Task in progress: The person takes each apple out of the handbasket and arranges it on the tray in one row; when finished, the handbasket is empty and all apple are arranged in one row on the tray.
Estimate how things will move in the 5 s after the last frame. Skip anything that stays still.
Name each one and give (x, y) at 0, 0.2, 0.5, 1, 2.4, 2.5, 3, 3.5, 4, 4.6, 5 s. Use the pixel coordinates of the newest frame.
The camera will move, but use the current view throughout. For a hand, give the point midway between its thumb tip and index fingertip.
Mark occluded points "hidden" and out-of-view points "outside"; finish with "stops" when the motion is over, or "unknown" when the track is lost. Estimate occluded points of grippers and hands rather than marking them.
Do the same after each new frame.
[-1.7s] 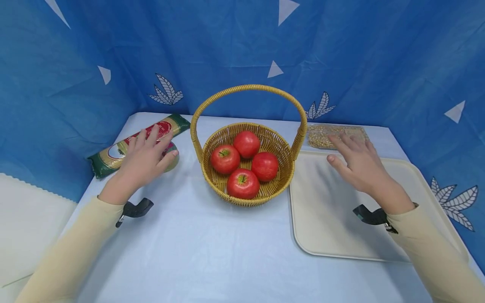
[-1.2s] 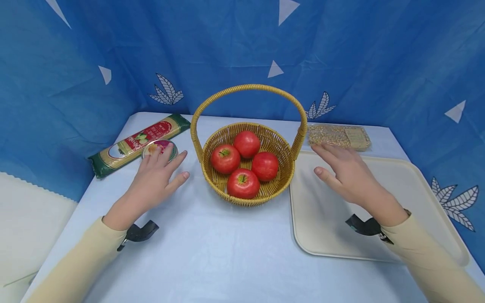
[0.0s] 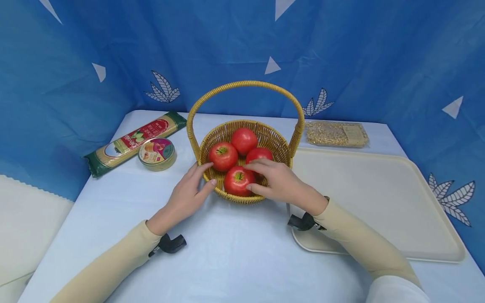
red apple: (239, 181) (239, 180) (238, 180) (238, 180) (238, 180) (239, 180) (264, 169) (304, 166) (312, 157) (309, 159) (308, 161)
red apple: (260, 159) (260, 157) (266, 153) stops
left hand: (213, 173) (213, 173) (213, 173) (213, 174) (219, 182) stops
right hand: (245, 179) (238, 181) (234, 180) (233, 181) (233, 182) (234, 181) (260, 170) (305, 166) (315, 153) (311, 155) (310, 158)

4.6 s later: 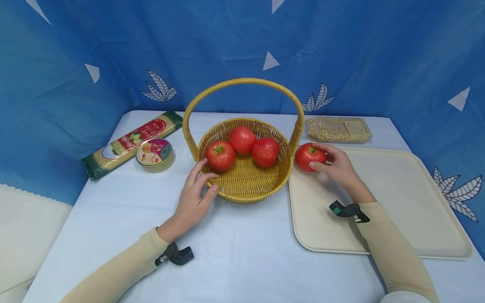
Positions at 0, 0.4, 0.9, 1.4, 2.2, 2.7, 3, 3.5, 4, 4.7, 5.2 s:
red apple: (220, 156) (220, 156) (220, 156) (220, 156) (220, 156) (220, 156) (220, 156) (220, 156) (220, 156) (221, 165) (220, 168)
right hand: (312, 153) (311, 156) (309, 157) (313, 153) (318, 148) (262, 159) (235, 157) (219, 155) (215, 155) (214, 168) (213, 172)

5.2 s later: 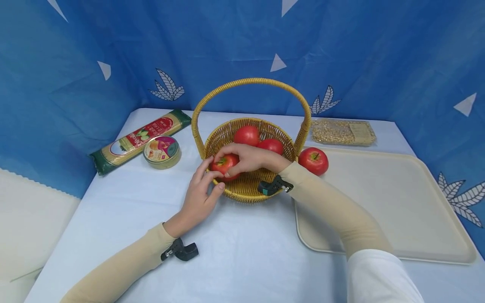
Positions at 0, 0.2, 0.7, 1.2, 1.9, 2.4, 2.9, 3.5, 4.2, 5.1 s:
red apple: (226, 167) (226, 167) (226, 166) (226, 166) (246, 160) (275, 160) (311, 164) (351, 161) (351, 162) (345, 166)
right hand: (219, 171) (218, 169) (220, 169) (219, 168) (240, 163) (270, 162) (309, 167) (353, 160) (352, 160) (345, 165)

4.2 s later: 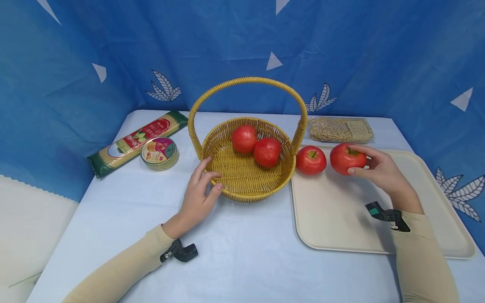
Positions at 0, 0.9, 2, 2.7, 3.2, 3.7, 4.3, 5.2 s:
red apple: (348, 159) (342, 163) stops
red apple: (244, 140) (244, 140) (244, 140) (244, 140) (244, 140) (244, 140) (243, 140) (234, 143)
right hand: (349, 157) (342, 163) (352, 157) (366, 148) (310, 159) (252, 135) (241, 141) (224, 145)

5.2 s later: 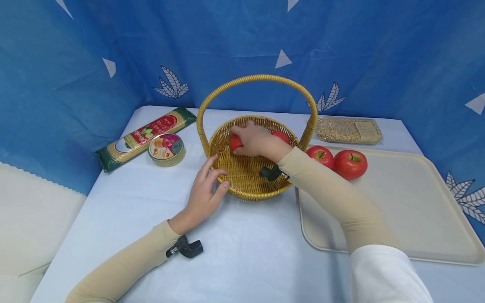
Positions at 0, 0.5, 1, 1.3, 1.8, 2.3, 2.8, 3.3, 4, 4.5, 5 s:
red apple: (242, 141) (241, 141) (242, 144) (242, 144) (242, 141) (261, 145) (307, 156) (356, 156) (388, 158) (389, 163) (383, 168)
right hand: (231, 143) (231, 143) (233, 148) (233, 148) (232, 145) (253, 151) (303, 162) (356, 158) (391, 152) (390, 156) (382, 162)

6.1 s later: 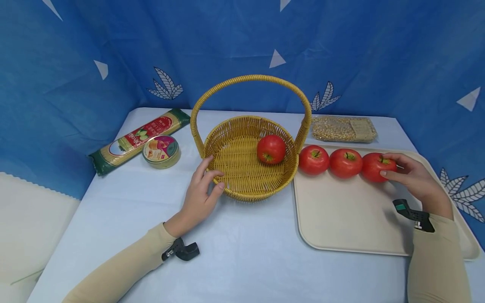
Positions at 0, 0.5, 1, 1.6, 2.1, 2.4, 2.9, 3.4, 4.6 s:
right hand: (381, 163) (380, 164) (379, 164) (379, 164) (390, 154) (389, 149) (312, 172) (274, 164) (269, 162)

